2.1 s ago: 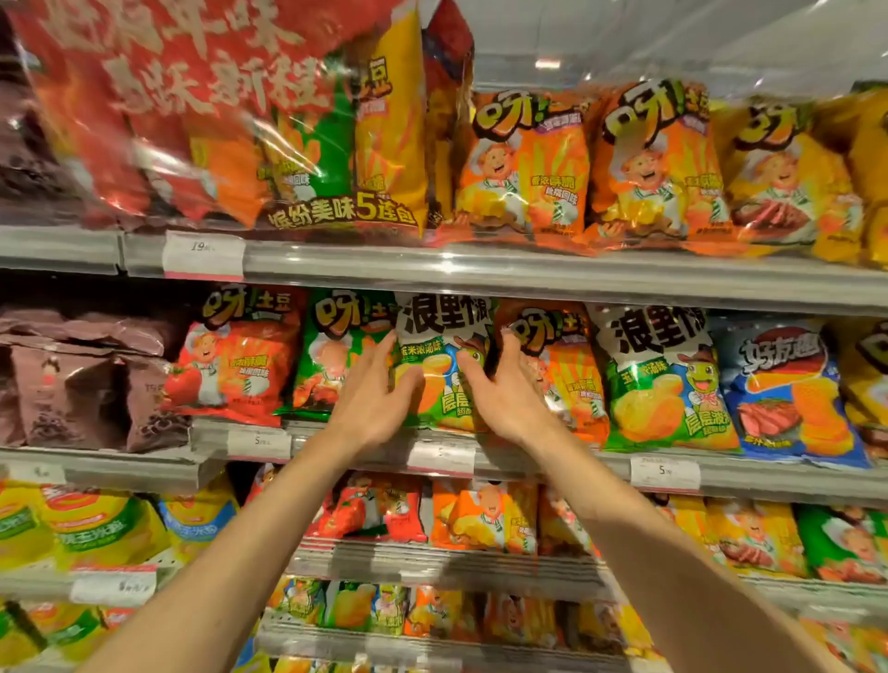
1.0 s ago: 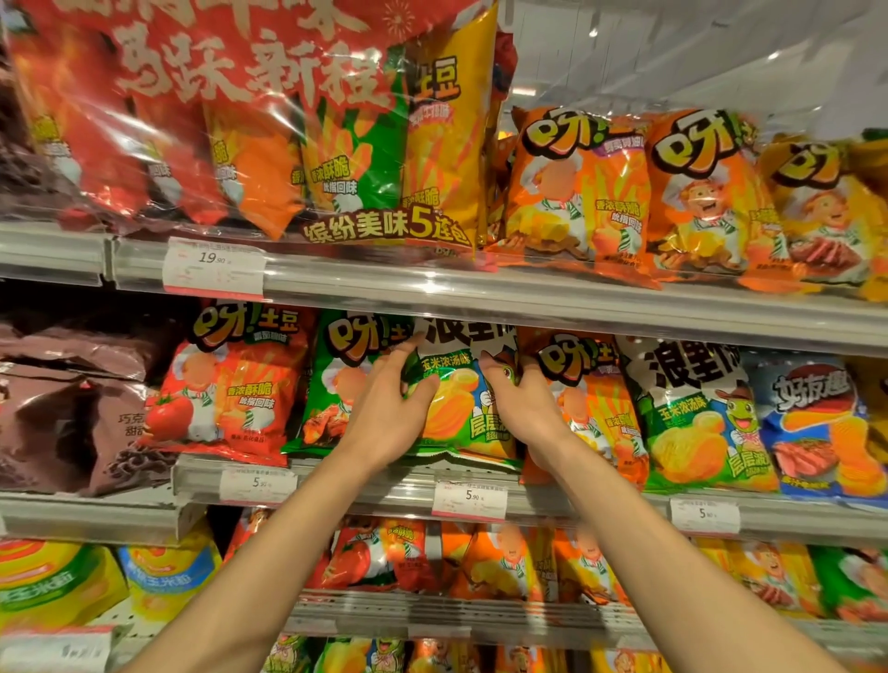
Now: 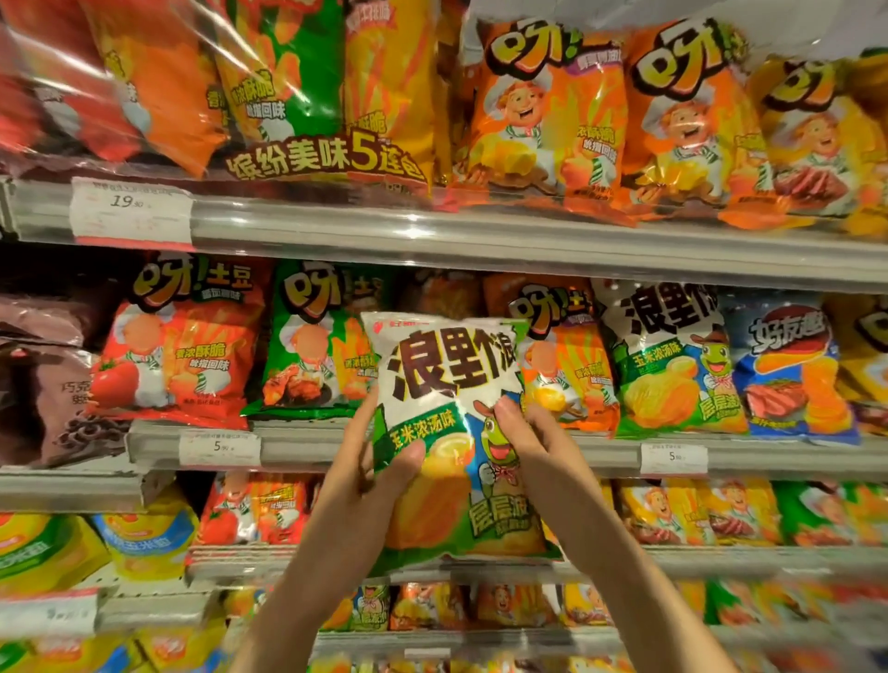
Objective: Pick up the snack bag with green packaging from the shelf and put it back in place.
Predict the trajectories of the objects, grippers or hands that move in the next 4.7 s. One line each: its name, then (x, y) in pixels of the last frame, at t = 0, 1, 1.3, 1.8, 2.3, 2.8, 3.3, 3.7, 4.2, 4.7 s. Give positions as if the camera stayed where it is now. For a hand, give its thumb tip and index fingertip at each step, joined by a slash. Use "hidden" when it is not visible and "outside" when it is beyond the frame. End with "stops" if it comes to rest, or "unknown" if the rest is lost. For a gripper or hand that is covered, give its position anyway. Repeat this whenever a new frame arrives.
green and white corn snack bag: (451, 441) outside outside outside outside outside outside outside outside outside
left hand: (416, 444)/(389, 377) outside outside outside outside outside outside outside outside outside
right hand: (499, 399)/(493, 400) outside outside outside outside outside outside outside outside outside

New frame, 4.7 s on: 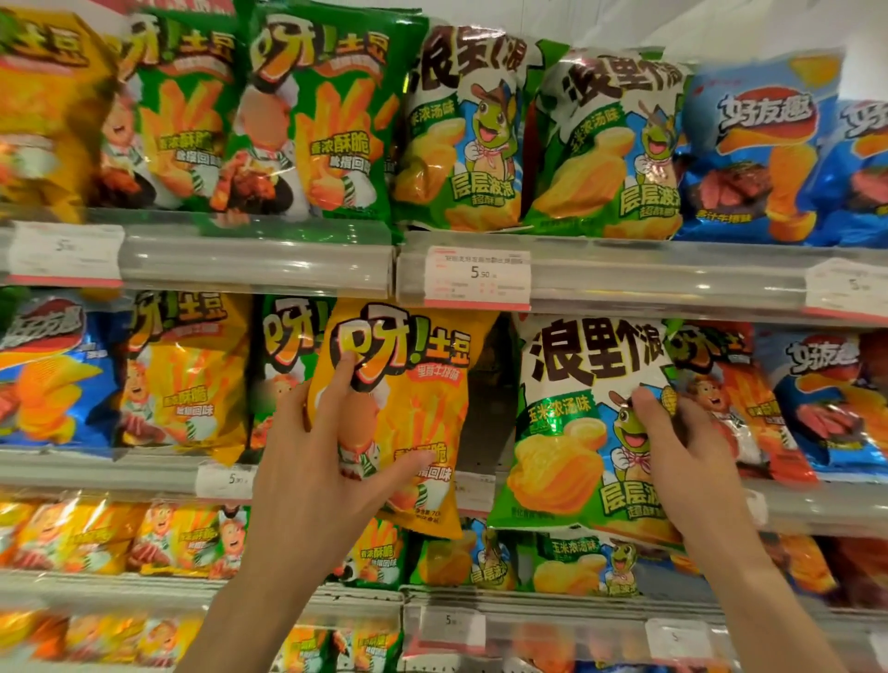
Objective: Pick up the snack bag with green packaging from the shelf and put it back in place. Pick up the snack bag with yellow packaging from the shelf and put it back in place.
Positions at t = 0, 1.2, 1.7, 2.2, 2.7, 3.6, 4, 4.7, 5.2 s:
green and white corn snack bag: (590, 423) (480, 380) (473, 382) (468, 382) (479, 381) stops
yellow potato stick bag: (393, 413) (287, 409) (300, 411) (297, 423) (327, 482) outside outside outside outside
left hand: (428, 465)/(354, 352) (314, 471)/(230, 368) (328, 472)/(244, 367) (321, 491)/(239, 378) (333, 560)/(254, 426) outside outside outside outside
right hand: (644, 388)/(636, 405) (516, 350)/(547, 338) (480, 363)/(505, 334) (438, 390)/(468, 348) (366, 444)/(381, 419) outside outside outside outside

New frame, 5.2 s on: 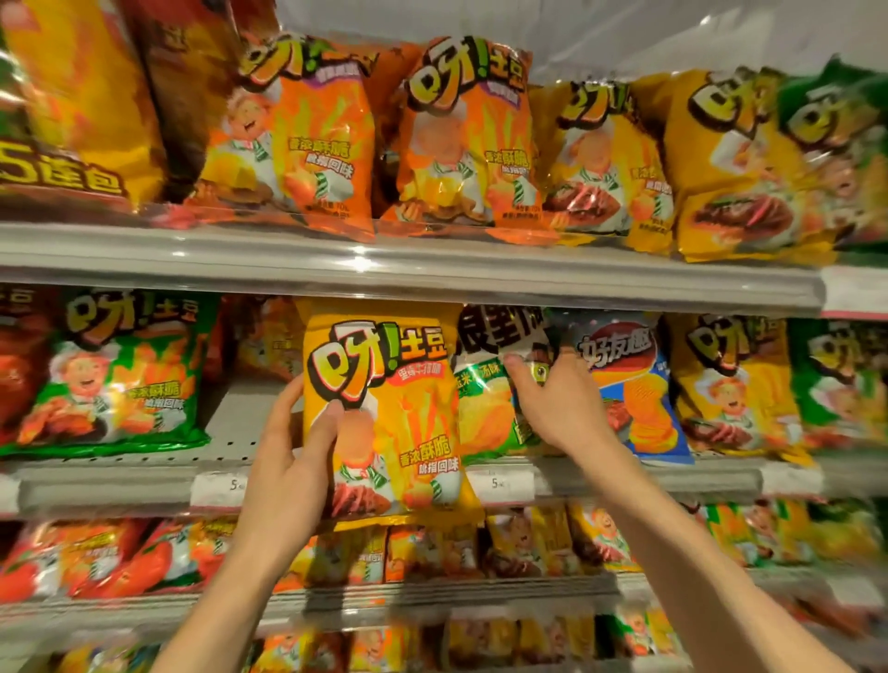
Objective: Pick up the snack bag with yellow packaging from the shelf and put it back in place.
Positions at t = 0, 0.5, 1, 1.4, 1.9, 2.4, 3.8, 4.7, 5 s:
yellow potato stick bag: (388, 413) (369, 418) (420, 416) (491, 385) (507, 382) (503, 373) hidden hidden hidden
green and white corn snack bag: (499, 382) (513, 377) (576, 414) (667, 437) (662, 436) (639, 437) outside outside outside
left hand: (333, 404)/(322, 367) (314, 408)/(294, 373) (374, 405)/(346, 365) (455, 359)/(419, 334) (477, 372)/(443, 335) (539, 423)/(518, 377) outside outside outside
right hand: (509, 356)/(557, 358) (522, 327)/(554, 343) (605, 383)/(641, 360) (706, 414)/(744, 389) (698, 415)/(736, 388) (680, 418)/(716, 396) outside outside outside

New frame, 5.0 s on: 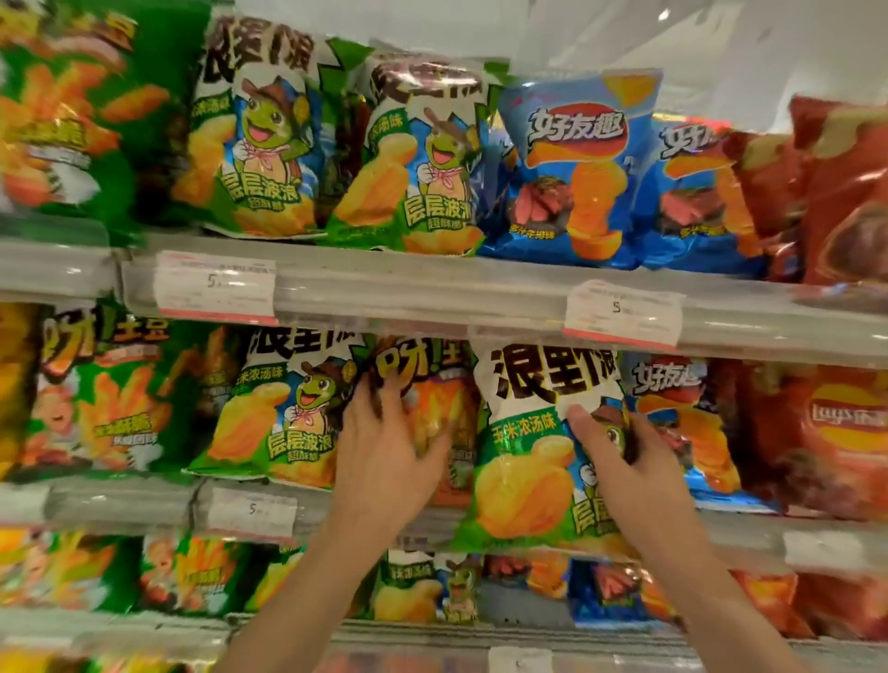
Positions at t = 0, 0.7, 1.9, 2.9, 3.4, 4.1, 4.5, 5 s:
green and white corn snack bag: (548, 444) (633, 455) (647, 481) (421, 427) (367, 415) (369, 423) (343, 434) (335, 388)
orange potato stick bag: (427, 409) (444, 414) (449, 442) (251, 448) (233, 443) (241, 443) (237, 450) (313, 476)
left hand: (449, 421)/(392, 369) (484, 411)/(427, 353) (499, 446)/(439, 362) (280, 466)/(209, 377) (272, 457)/(206, 375) (271, 458)/(202, 376) (265, 473)/(202, 382) (324, 519)/(279, 397)
right hand: (576, 410)/(579, 415) (638, 411)/(638, 423) (681, 436)/(688, 434) (459, 376)/(497, 384) (408, 373)/(450, 383) (404, 421)/(443, 368) (390, 410)/(425, 368) (336, 412)/(360, 406)

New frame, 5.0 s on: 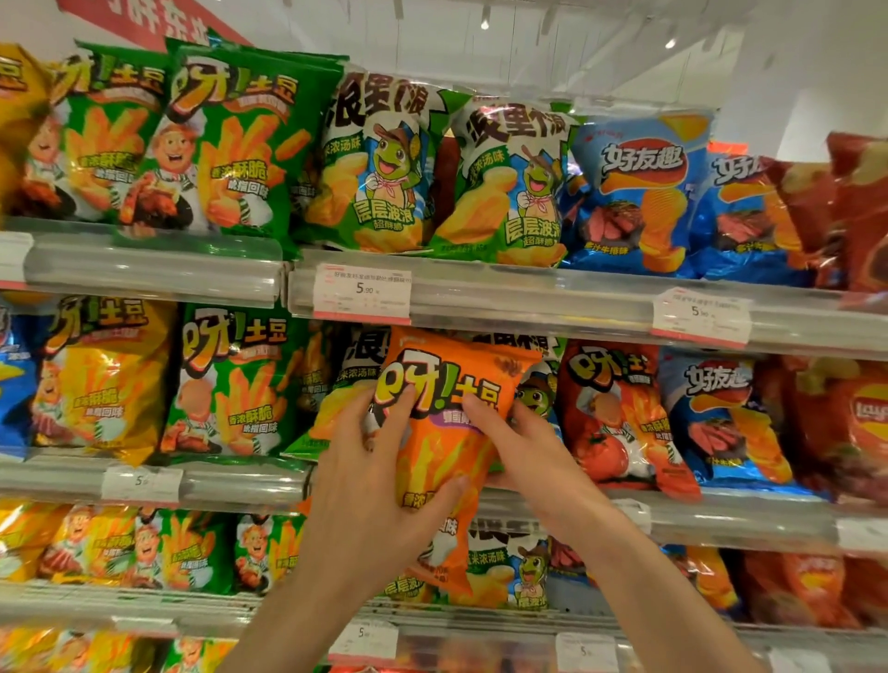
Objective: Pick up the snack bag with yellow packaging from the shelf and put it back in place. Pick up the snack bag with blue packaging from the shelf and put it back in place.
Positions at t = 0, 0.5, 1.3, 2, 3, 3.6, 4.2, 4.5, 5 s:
orange potato stick bag: (433, 455) (473, 467) (74, 539) outside outside outside outside outside outside
left hand: (468, 482)/(412, 385) (419, 422)/(397, 386) outside outside outside outside outside outside outside
right hand: (462, 398)/(465, 397) (502, 414)/(491, 404) (68, 479)/(112, 455) outside outside/(35, 347) outside/(31, 328) outside outside outside/(36, 361)

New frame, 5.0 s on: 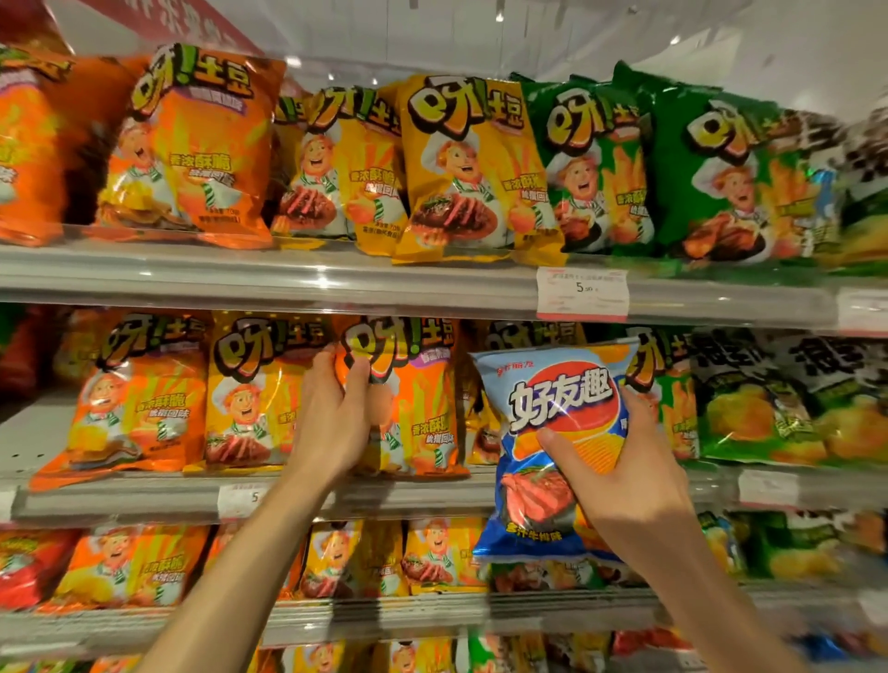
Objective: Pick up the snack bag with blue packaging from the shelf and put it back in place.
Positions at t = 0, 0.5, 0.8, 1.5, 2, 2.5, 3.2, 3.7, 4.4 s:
blue potato chip bag: (555, 451) (540, 448) (540, 445) (537, 444) (535, 445) (492, 481) (833, 525) outside outside
left hand: (360, 354)/(339, 340) (367, 361)/(352, 356) (371, 356)/(357, 349) (415, 395)/(398, 354) (429, 415)/(413, 372) (474, 511)/(431, 424) (862, 560)/(738, 465) outside outside
right hand: (546, 437)/(603, 388) (533, 430)/(586, 383) (535, 431)/(587, 381) (533, 433)/(585, 380) (532, 437)/(580, 392) (489, 474)/(532, 422) (850, 513)/(820, 433) outside outside

